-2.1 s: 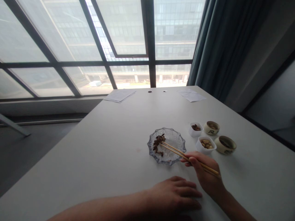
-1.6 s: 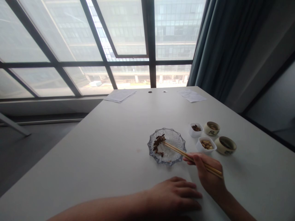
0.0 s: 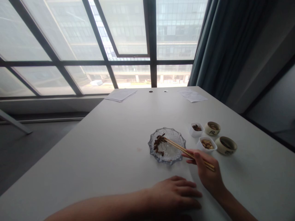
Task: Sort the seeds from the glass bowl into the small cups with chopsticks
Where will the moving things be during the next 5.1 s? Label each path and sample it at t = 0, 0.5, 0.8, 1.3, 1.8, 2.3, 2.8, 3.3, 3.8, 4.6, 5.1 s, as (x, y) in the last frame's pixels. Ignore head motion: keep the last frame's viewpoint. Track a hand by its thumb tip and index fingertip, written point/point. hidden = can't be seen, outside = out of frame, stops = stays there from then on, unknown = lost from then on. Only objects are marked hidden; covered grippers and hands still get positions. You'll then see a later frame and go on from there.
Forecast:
pair of wooden chopsticks: (189, 154) (215, 147) (229, 143) (210, 147) (199, 142) (193, 136) (195, 137) (199, 141) (200, 142) (227, 144) (219, 140)
small dark brown seed: hidden (187, 127) (187, 127) (187, 127) (187, 127) (187, 127) (183, 126) (180, 129) (180, 130) (195, 120) hidden
small dark brown seed: (165, 139) (182, 123) (194, 118) hidden hidden hidden hidden hidden hidden hidden hidden
right hand: (194, 152)/(186, 151) (225, 144)/(213, 142) (239, 139)/(225, 138) (214, 145)/(206, 143) (196, 141)/(193, 140) (190, 133)/(188, 134) (193, 133)/(190, 137) (198, 138)/(194, 139) (201, 138)/(196, 140) (230, 141)/(220, 139) (224, 134)/(215, 136)

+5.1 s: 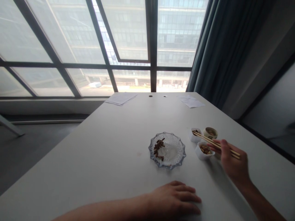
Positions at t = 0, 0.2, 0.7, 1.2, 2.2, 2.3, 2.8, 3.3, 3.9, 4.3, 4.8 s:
pair of wooden chopsticks: (217, 145) (215, 145) (190, 157) (186, 155) (224, 149) (224, 149) (191, 159) (203, 155) (220, 150) (188, 158) (190, 156)
left hand: outside/(200, 215) outside/(199, 215) outside/(200, 216) outside/(198, 214) (192, 219)/(198, 214) (192, 218)/(198, 215) outside/(198, 214) outside/(200, 216) outside/(199, 215) outside/(200, 214) outside/(200, 215)
right hand: (221, 139)/(214, 141) (219, 141)/(212, 141) (195, 153)/(187, 153) (188, 155)/(181, 156) (230, 141)/(220, 145) (232, 141)/(221, 144) (196, 157)/(188, 158) (211, 150)/(201, 150) (228, 147)/(215, 146) (190, 160)/(184, 156) (193, 158)/(186, 156)

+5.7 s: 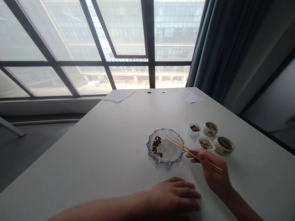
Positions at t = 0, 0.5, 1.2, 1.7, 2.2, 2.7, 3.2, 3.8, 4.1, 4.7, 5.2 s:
pair of wooden chopsticks: (193, 155) (186, 151) (225, 144) (183, 155) (188, 154) (201, 150) (230, 142) (203, 157) (200, 154) (200, 156) (232, 143)
small dark brown seed: hidden hidden hidden hidden (159, 141) (169, 141) (172, 144) (172, 144) (172, 144) (169, 141) hidden
left hand: (189, 220)/(199, 210) (189, 220)/(199, 210) outside/(199, 211) outside/(201, 211) outside/(201, 211) outside/(199, 210) outside/(199, 211) (189, 217)/(199, 210) (190, 218)/(199, 210) outside/(200, 211) outside/(200, 211)
right hand: (200, 152)/(191, 150) (191, 151)/(183, 149) (232, 140)/(219, 138) (190, 154)/(181, 154) (196, 150)/(186, 152) (209, 145)/(199, 147) (242, 136)/(226, 138) (213, 149)/(199, 154) (209, 149)/(196, 151) (207, 150)/(197, 153) (242, 138)/(227, 138)

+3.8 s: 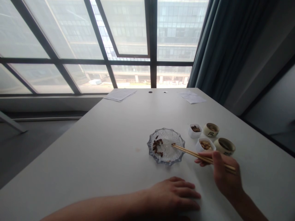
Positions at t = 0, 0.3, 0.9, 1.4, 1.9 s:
pair of wooden chopsticks: (203, 158) (201, 155) (200, 157) (233, 144) (191, 155)
left hand: (188, 217)/(198, 210) (189, 218)/(198, 210) outside/(199, 211) stops
right hand: (213, 150)/(199, 155) (210, 150)/(196, 152) (207, 151)/(198, 154) (243, 139)/(228, 139) (200, 152)/(190, 154)

